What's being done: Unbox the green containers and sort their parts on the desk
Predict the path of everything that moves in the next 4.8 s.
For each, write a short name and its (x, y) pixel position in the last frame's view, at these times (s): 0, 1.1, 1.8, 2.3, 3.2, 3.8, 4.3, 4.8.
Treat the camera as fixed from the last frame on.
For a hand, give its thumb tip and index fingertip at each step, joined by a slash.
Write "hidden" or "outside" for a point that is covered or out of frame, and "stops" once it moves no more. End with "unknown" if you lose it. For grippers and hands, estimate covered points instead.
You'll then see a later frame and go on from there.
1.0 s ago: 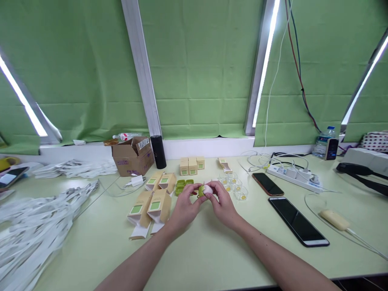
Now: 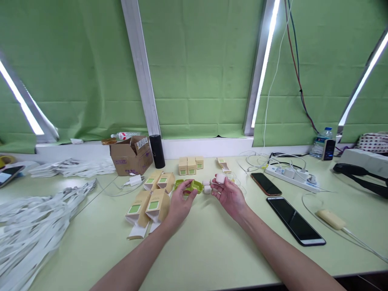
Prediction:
green plastic lid: (196, 187) (195, 186) (195, 186) (196, 186) (197, 186) (205, 194) stops
small white cup insert: (220, 179) (219, 183) (217, 193) (218, 194) hidden hidden hidden hidden
left hand: (196, 189)/(194, 181) (195, 188)/(192, 181) (195, 190)/(192, 181) (197, 192)/(192, 182) (193, 184)/(195, 191) (200, 189)/(206, 206) (201, 196)/(200, 191) (200, 196)/(200, 192)
right hand: (225, 176)/(217, 178) (223, 189)/(215, 181) (227, 198)/(215, 194) (228, 198)/(216, 188) (208, 202)/(203, 185) (207, 202)/(202, 187) stops

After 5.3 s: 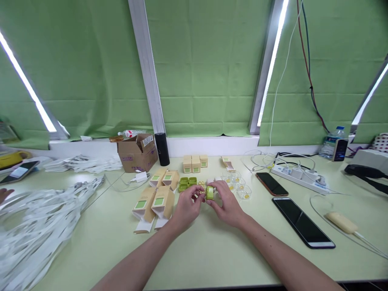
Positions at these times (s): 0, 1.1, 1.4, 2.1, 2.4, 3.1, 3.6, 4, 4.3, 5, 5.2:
green plastic lid: (210, 192) (209, 192) (208, 194) (207, 193) (207, 196) (207, 195) (208, 194) (208, 194) (208, 193) (205, 191) (202, 187)
small yellow ring handle: (203, 193) (202, 191) (201, 192) hidden hidden hidden hidden hidden hidden (212, 189) (212, 188)
left hand: (205, 193)/(204, 193) (207, 194)/(203, 189) (207, 196)/(204, 179) (205, 200)/(208, 188) (205, 200)/(211, 189) (205, 199)/(210, 188) (206, 199)/(209, 187) (206, 199)/(209, 187) (205, 199)/(209, 187) (202, 197)/(205, 185) (200, 193)/(201, 181)
right hand: (208, 200)/(207, 187) (210, 199)/(206, 185) (212, 201)/(204, 185) (214, 195)/(206, 193) (216, 194)/(208, 194) (216, 192)/(211, 196) (216, 193)/(211, 198) (215, 194)/(211, 200) (216, 194)/(212, 200) (217, 193)/(213, 198) (219, 192)/(214, 196)

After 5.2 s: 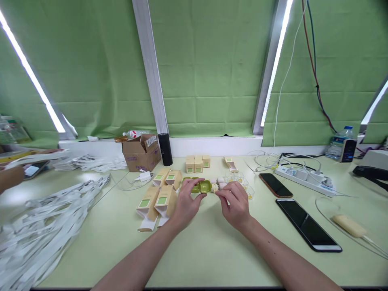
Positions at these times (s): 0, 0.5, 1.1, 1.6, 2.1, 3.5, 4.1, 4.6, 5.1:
green plastic lid: (205, 187) (192, 176) (186, 175) (187, 174) hidden (197, 196) stops
small yellow ring handle: (215, 188) (214, 187) (209, 191) stops
left hand: (203, 193)/(203, 180) (191, 177)/(189, 182) (183, 175)/(185, 179) (188, 175)/(185, 183) unknown
right hand: (222, 192)/(217, 196) (220, 190)/(216, 193) (214, 192)/(211, 196) (211, 195)/(209, 197) (211, 216)/(211, 219) (212, 216)/(211, 220) (213, 217)/(211, 220) (216, 176)/(213, 175) (212, 165)/(209, 154)

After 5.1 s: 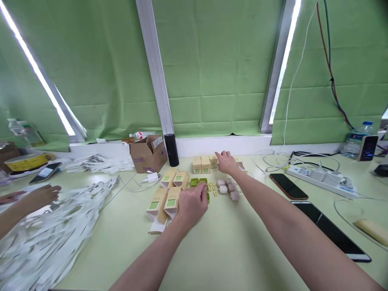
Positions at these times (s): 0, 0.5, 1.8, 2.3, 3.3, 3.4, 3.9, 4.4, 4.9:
tan carton with green label: (213, 161) (213, 163) (227, 206) (226, 206) (219, 190) stops
left hand: (203, 188)/(206, 189) (203, 189)/(207, 189) (210, 208)/(220, 187) (217, 210)/(221, 184) (212, 197)/(214, 189) (210, 196)/(213, 193) (215, 198)/(222, 197) (219, 201)/(225, 198) (218, 200)/(224, 194)
right hand: (219, 165)/(216, 154) (216, 165)/(214, 159) (237, 204)/(231, 188) (236, 208)/(230, 195) (243, 187)/(240, 181) (240, 187)/(238, 179) (226, 202)/(225, 183) stops

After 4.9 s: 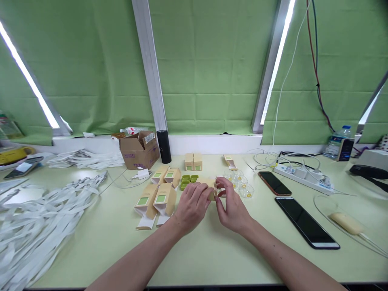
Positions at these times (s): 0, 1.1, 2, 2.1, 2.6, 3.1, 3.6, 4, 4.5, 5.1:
tan carton with green label: (206, 185) (209, 188) (208, 190) (208, 190) (207, 189) (206, 189) (208, 188) (205, 188) (199, 184) (192, 173)
clear container with green lid: hidden hidden (209, 188) (209, 188) (208, 188) (209, 188) (211, 189) (213, 190) (216, 184) (217, 193)
left hand: (207, 196)/(213, 191) (208, 198)/(213, 187) (209, 197)/(210, 179) (209, 197)/(210, 178) (208, 196)/(208, 177) (207, 196)/(209, 178) (210, 198)/(217, 182) (208, 195)/(214, 180) (203, 191)/(209, 175) (190, 176)/(185, 165)
right hand: (217, 197)/(217, 179) (222, 193)/(223, 176) (231, 188)/(219, 182) (231, 189)/(218, 182) (225, 189)/(218, 185) (220, 189)/(217, 187) (215, 190)/(215, 194) (218, 186)/(219, 192) (225, 181)/(224, 185) (221, 184)/(224, 189)

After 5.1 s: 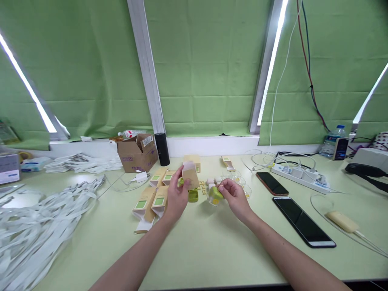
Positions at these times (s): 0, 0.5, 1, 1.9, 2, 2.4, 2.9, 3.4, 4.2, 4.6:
tan carton with green label: (190, 175) (187, 172) (191, 176) (209, 185) (211, 182) (211, 180) (209, 181) (208, 182) (210, 179) (212, 177)
clear container with green lid: (215, 195) (212, 209) (211, 212) stops
left hand: (188, 179)/(183, 167) (180, 175)/(183, 172) (188, 180)/(191, 174) (200, 186)/(200, 177) (201, 189)/(200, 177) (207, 194)/(204, 179) (206, 193)/(204, 180) (206, 193)/(203, 180) (203, 205)/(206, 178) (205, 207)/(206, 176)
right hand: (219, 185)/(221, 191) (214, 200)/(214, 203) (212, 202)/(211, 200) (213, 189)/(210, 188) (216, 187)/(212, 186) (216, 184)/(212, 187) (214, 186)/(212, 185) (211, 190)/(212, 185) (215, 186)/(213, 185) (217, 184)/(213, 185)

